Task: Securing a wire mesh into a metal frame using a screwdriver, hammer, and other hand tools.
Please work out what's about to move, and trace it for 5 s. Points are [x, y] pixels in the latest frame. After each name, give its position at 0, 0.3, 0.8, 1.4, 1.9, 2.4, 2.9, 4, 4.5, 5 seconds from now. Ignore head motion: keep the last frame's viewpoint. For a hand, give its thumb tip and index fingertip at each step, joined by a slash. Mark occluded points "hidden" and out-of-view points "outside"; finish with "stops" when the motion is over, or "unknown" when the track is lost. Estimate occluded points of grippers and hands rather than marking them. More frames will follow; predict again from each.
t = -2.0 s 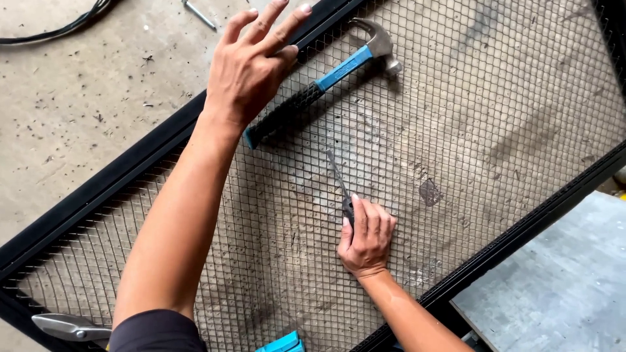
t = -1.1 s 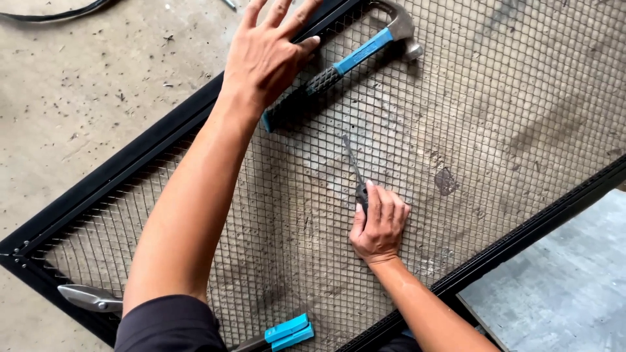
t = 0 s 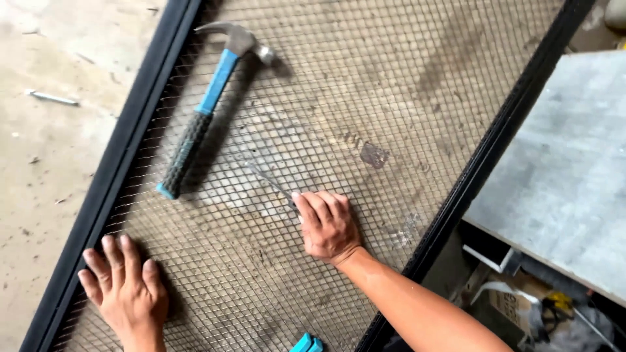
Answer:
black-handled flathead screwdriver: [293, 200] [292, 201] [296, 198] outside outside outside outside outside outside outside
left hand: [150, 265]/[122, 237] [146, 260]/[121, 235] [223, 285]/[187, 292] [415, 38]/[380, 19] outside outside outside outside [385, 32]/[349, 14] [455, 194]/[431, 180]
right hand: [305, 214]/[298, 194] [308, 213]/[297, 193] [306, 217]/[298, 191] outside outside outside outside outside outside outside

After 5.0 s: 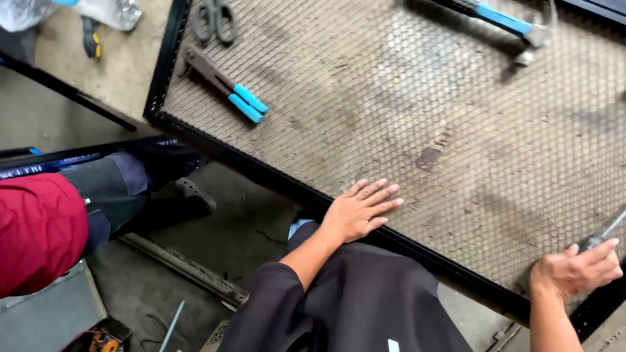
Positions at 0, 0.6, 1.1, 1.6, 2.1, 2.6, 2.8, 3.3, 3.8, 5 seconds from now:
black-handled flathead screwdriver: [595, 240] [354, 190] [331, 189] [316, 170] [297, 157] [311, 180] [312, 173] [310, 173] [284, 163] outside
left hand: [387, 221]/[401, 198] [218, 148]/[224, 126] [161, 122]/[159, 99] [129, 108]/[125, 97] [170, 103]/[166, 78] [155, 18]/outside [188, 14]/outside [192, 7]/outside [150, 105]/[142, 98] [213, 11]/outside
right hand: [579, 244]/[617, 241] [345, 193]/[367, 183] [319, 200]/[339, 189] [306, 180]/[325, 167] [288, 169]/[306, 153] [300, 190]/[322, 177] [300, 184]/[322, 171] [300, 185]/[320, 171] [282, 171]/[289, 163] outside

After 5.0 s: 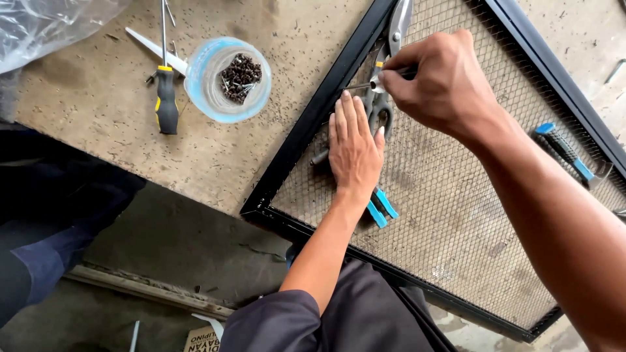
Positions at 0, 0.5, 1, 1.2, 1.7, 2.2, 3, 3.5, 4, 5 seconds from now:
black-handled flathead screwdriver: [383, 82] [370, 81] [375, 76] [378, 74] [355, 102] [354, 117] [353, 109] [345, 108] [339, 99] [470, 120]
left hand: [383, 129]/[355, 96] [382, 127]/[355, 97] [379, 133]/[358, 105] [378, 136]/[354, 100] [365, 143]/[347, 115] [357, 154]/[335, 124] [364, 150]/[338, 120] [363, 149]/[337, 120] [361, 150]/[334, 119] [389, 96]/[389, 61]
right hand: [386, 73]/[384, 83] [363, 75]/[365, 76] [347, 79]/[359, 100] [377, 73]/[379, 68] [347, 99]/[356, 101] [351, 113]/[355, 116] [350, 98]/[352, 104] [349, 97]/[365, 122] [339, 97]/[355, 105] [478, 133]/[475, 119]

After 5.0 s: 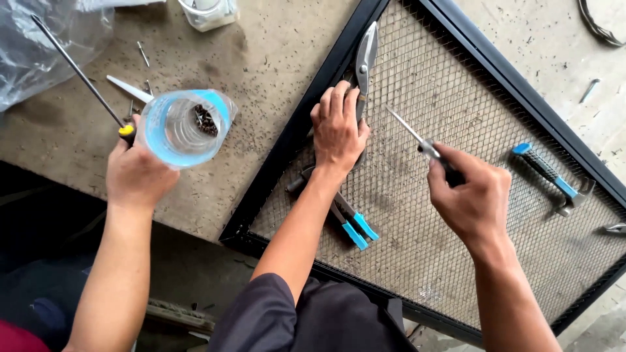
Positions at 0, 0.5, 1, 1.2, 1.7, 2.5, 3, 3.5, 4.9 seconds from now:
black-handled flathead screwdriver: [427, 149] [422, 112] [409, 85] [396, 68] [378, 38] [449, 64] [469, 122] [414, 24] [376, 18]
gray-handled tin snips: [359, 93] [366, 94] [363, 106] stops
left hand: [359, 121]/[355, 90] [369, 122]/[383, 113] [375, 106]/[372, 72] [377, 106]/[371, 72] [374, 104]/[369, 69] [379, 119]/[367, 70] [390, 113]/[369, 76] [393, 86]/[385, 45] [387, 84]/[383, 48]
right hand: [435, 161]/[433, 147] [429, 126]/[427, 109] [409, 98]/[411, 83] [406, 65]/[404, 71] [384, 42]/[377, 29] [434, 64]/[447, 56] [468, 127]/[472, 120] [418, 17]/[421, 23] [401, 7]/[392, 26]

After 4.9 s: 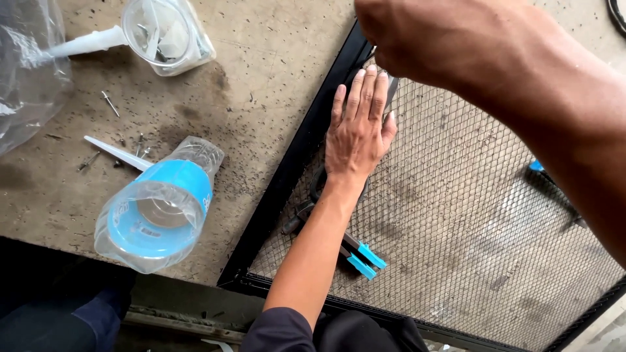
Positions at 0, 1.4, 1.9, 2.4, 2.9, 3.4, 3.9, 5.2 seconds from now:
black-handled flathead screwdriver: [374, 53] outside [426, 220] [349, 142] [358, 140] [368, 139] [369, 142] [419, 292]
left hand: [389, 111]/[383, 74] [325, 164]/[322, 137] [328, 163]/[331, 143] [321, 157]/[326, 141] [319, 157]/[324, 140] [323, 163]/[328, 147] [330, 158]/[333, 136] [298, 199]/[301, 186]
right hand: [403, 38]/[393, 63] outside [424, 227]/[430, 220] [368, 133]/[372, 149] [364, 122]/[357, 146] [405, 137]/[404, 153] [384, 136]/[376, 140] [417, 298]/[419, 293]

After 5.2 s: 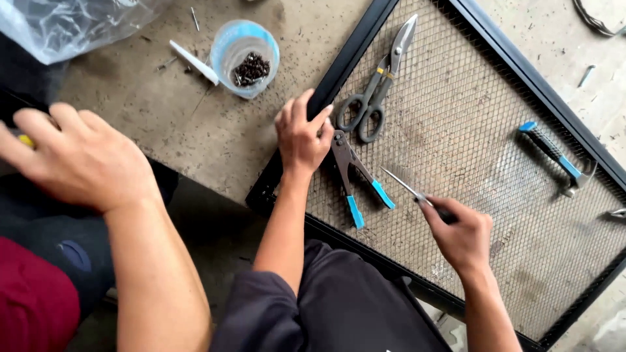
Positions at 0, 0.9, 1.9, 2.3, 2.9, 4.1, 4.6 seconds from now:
black-handled flathead screwdriver: [423, 199] [361, 99] hidden hidden [331, 91] [423, 128] hidden
left hand: [325, 118]/[329, 106] [331, 109]/[305, 104] [330, 108]/[309, 106] [329, 110]/[308, 107] [328, 108]/[307, 106] [329, 114]/[304, 111] [315, 105]/[306, 94]
right hand: [421, 205]/[423, 200] [367, 96]/[366, 96] [359, 71]/[357, 80] [358, 64]/[347, 77] [359, 76]/[360, 82] [423, 144]/[427, 136] unknown

